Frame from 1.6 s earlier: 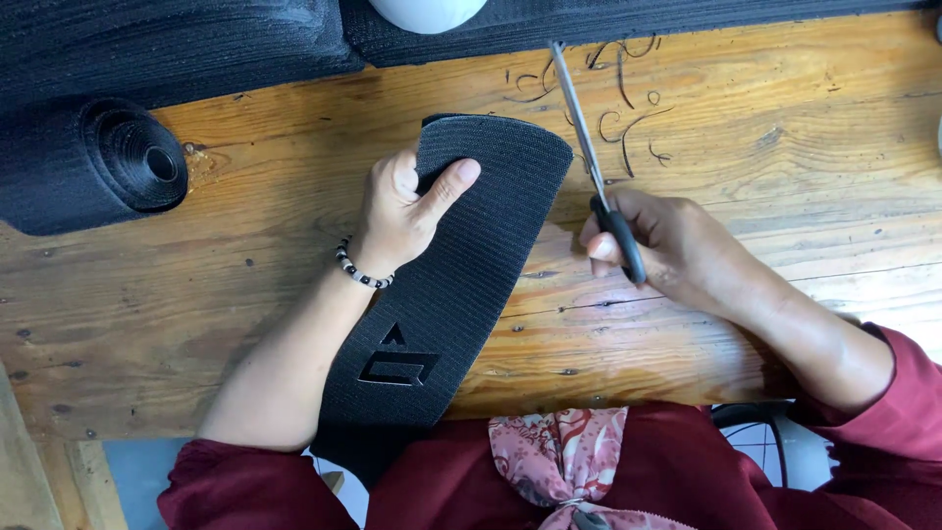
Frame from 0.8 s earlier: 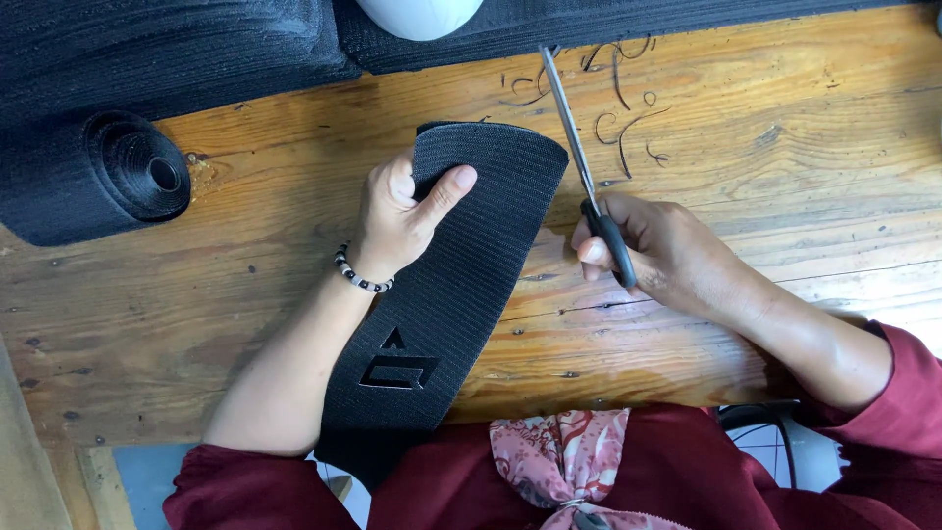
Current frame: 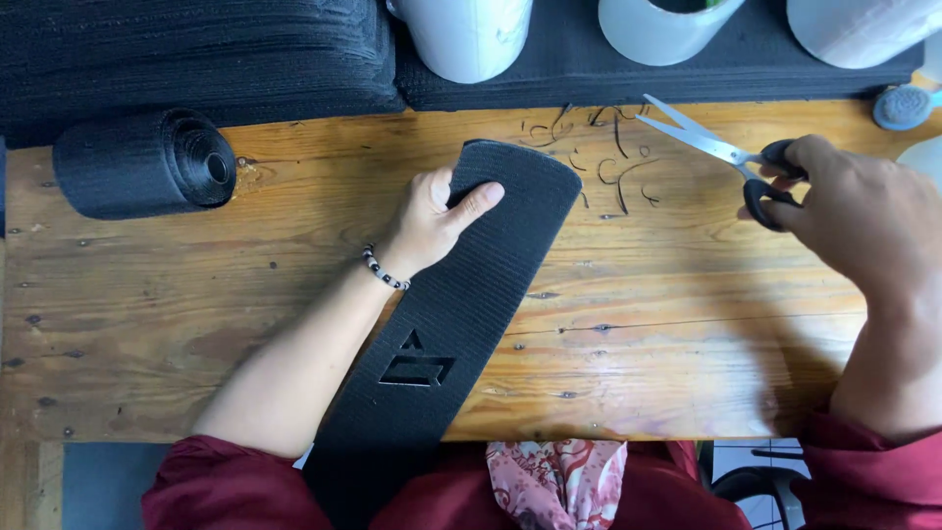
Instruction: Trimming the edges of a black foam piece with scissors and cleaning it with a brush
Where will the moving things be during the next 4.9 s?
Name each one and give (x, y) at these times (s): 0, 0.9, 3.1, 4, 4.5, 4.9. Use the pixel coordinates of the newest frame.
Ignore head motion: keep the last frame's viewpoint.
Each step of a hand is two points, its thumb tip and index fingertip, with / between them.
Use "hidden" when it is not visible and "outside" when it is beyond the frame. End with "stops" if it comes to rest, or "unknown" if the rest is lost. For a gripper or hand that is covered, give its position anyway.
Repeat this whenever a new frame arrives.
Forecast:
black foam strips with logo cutout: (434, 331) (403, 328) (368, 348) stops
black-handled scissors: (734, 156) (754, 157) (782, 173) stops
blue cleaning brush: (920, 103) (920, 103) (926, 90) (759, 135) (723, 131) (670, 238)
left hand: (496, 191)/(493, 189) (444, 149)/(457, 120) (412, 169)/(421, 138) stops
right hand: (747, 206)/(786, 163) (795, 193)/(817, 153) (917, 116)/(914, 104) (760, 157)/(749, 115) (715, 143)/(714, 110) (670, 257)/(633, 238)

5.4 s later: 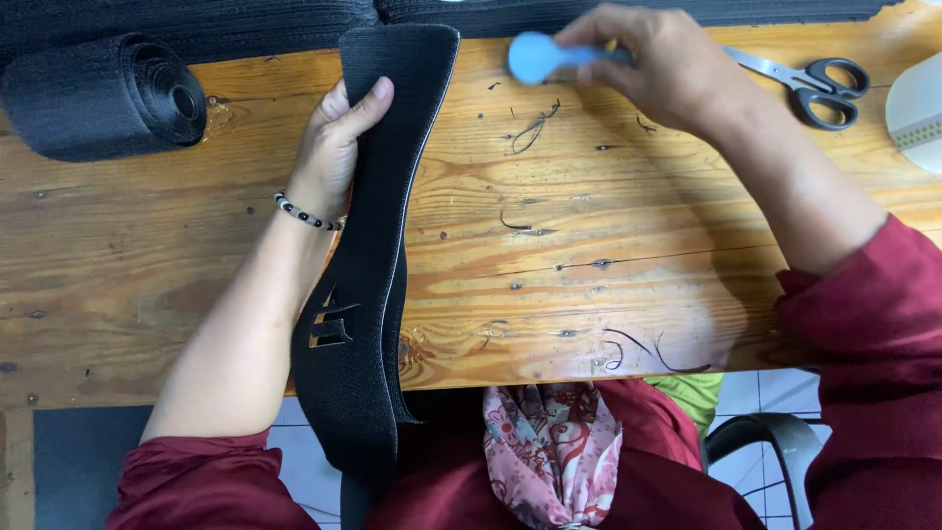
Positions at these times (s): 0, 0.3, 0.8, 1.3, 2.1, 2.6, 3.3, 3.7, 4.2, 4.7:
blue cleaning brush: (592, 56) (609, 91) (597, 183) (708, 263) (688, 137) (598, 145) (575, 262) (692, 280) (700, 213) (769, 319)
right hand: (572, 76)/(559, 44) (611, 106)/(585, 80) (610, 201)/(581, 188) (734, 277)/(691, 252) (704, 157)/(683, 131) (614, 160)/(587, 139) (595, 267)/(553, 269) (725, 285)/(669, 274) (716, 232)/(690, 201) (779, 297)/(766, 311)

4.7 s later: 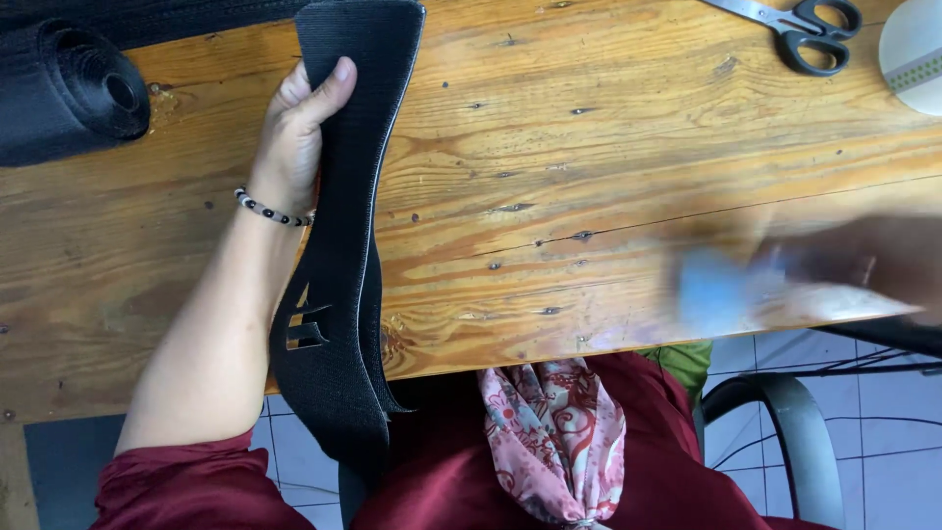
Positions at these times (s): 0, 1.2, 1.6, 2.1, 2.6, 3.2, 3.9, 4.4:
black foam strips with logo cutout: (331, 283) (356, 269) (364, 274) (364, 277) (371, 275) (370, 271) (391, 280) (434, 287)
blue cleaning brush: (758, 280) (676, 239) (625, 356) (624, 359) (609, 41) (581, 159) outside outside
left hand: (348, 67)/(356, 33) (369, 66)/(376, 38) (371, 70)/(384, 52) (373, 69)/(383, 49) (380, 71)/(394, 51) (378, 69)/(393, 55) (424, 95)/(428, 97) (534, 121)/(513, 131)
right hand: (767, 256)/(754, 271) (705, 225)/(651, 240) (650, 357)/(624, 379) (638, 361)/(594, 388) (640, 53)/(606, 22) (610, 152)/(563, 141) (650, 8)/outside (568, 89)/(564, 82)

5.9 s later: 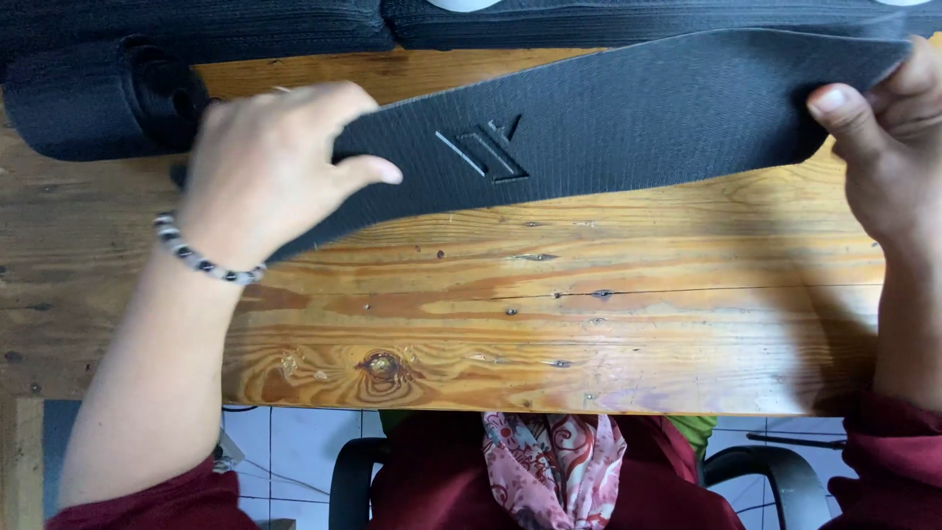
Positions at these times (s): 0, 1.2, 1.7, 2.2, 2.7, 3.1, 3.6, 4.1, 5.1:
black foam strips with logo cutout: (537, 135) (555, 123) (524, 124) (494, 124) (522, 115) (545, 109) (557, 112) (528, 166) (399, 237)
left hand: (400, 173)/(366, 118) (251, 90)/(224, 95) (212, 73)/(182, 78) (191, 75)/(172, 98) (209, 76)/(196, 108) (234, 85)/(219, 118) (240, 88)/(225, 122) (244, 142)/(228, 181) (571, 201)/(568, 135)
right hand: (824, 90)/(848, 88) (839, 144)/(840, 96) (807, 154)/(816, 142) (789, 150)/(783, 139) (853, 117)/(841, 145) (889, 103)/(864, 107) (886, 103)/(864, 63) (829, 134)/(833, 173) (635, 186)/(654, 216)

